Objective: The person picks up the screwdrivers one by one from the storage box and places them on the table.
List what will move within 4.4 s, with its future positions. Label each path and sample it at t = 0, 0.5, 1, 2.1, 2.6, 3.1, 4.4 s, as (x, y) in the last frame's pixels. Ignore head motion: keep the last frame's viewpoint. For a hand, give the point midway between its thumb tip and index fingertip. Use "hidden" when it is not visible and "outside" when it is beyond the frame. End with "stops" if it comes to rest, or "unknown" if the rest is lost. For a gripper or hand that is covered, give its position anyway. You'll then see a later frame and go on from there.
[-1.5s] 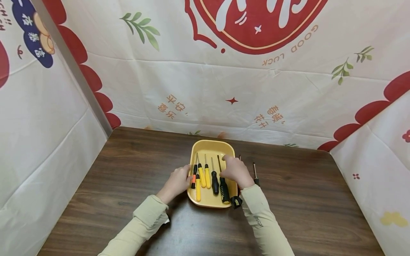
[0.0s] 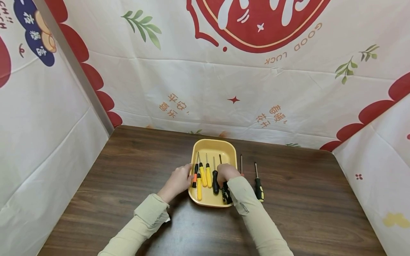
large black screwdriver with yellow-dotted handle: (224, 183) (224, 183) (223, 183) (223, 180) (223, 178) (224, 176) (246, 174)
right hand: (226, 182) (226, 182) (225, 182) (226, 179) (228, 175) (228, 174) (247, 169)

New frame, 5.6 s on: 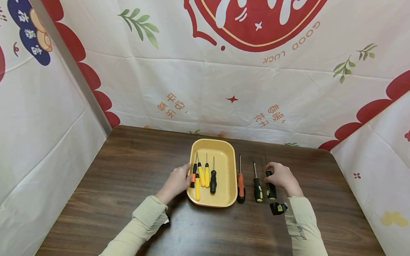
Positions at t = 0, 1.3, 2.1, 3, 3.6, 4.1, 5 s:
right hand: (272, 175) (280, 179) (278, 181) stops

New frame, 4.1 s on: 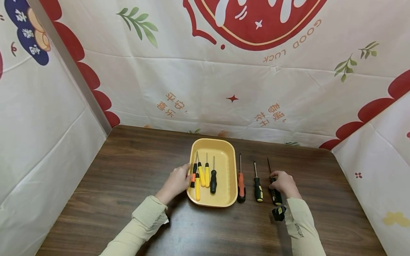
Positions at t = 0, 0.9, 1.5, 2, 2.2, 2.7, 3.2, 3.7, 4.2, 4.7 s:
right hand: (278, 182) (277, 181) (276, 178) (271, 167) (265, 162) (248, 156) (230, 158) (221, 164) (218, 174) (217, 175)

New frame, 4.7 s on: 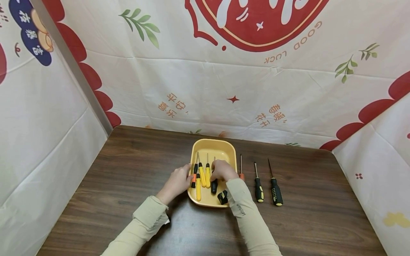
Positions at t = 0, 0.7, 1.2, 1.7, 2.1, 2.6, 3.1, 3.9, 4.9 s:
black-handled screwdriver with silver shaft: (215, 177) (215, 177) (216, 177) (217, 173) (220, 170) (226, 164) (241, 162) (269, 164) (291, 175)
right hand: (218, 176) (218, 178) (219, 178) (220, 174) (222, 169) (228, 164) (243, 161) (271, 164) (295, 174)

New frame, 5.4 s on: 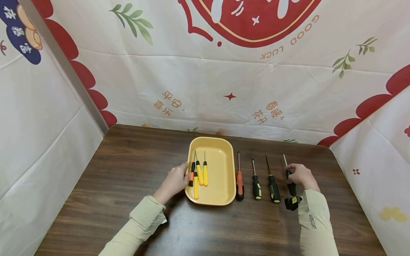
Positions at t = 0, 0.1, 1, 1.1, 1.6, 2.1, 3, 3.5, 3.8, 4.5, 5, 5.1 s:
right hand: (294, 175) (295, 175) (293, 178) (293, 178) (293, 178) (293, 178) (292, 174) (279, 159) (267, 159) (244, 166) (238, 170) (239, 170)

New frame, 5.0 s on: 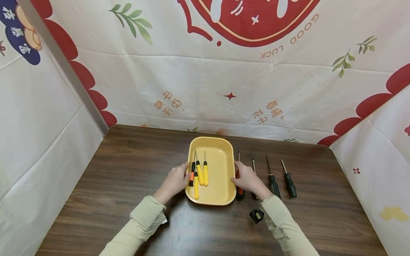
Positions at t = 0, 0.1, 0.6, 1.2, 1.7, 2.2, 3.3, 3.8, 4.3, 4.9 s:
left hand: (196, 168) (196, 168) (196, 169) (196, 169) (197, 169) (208, 162) (215, 162) stops

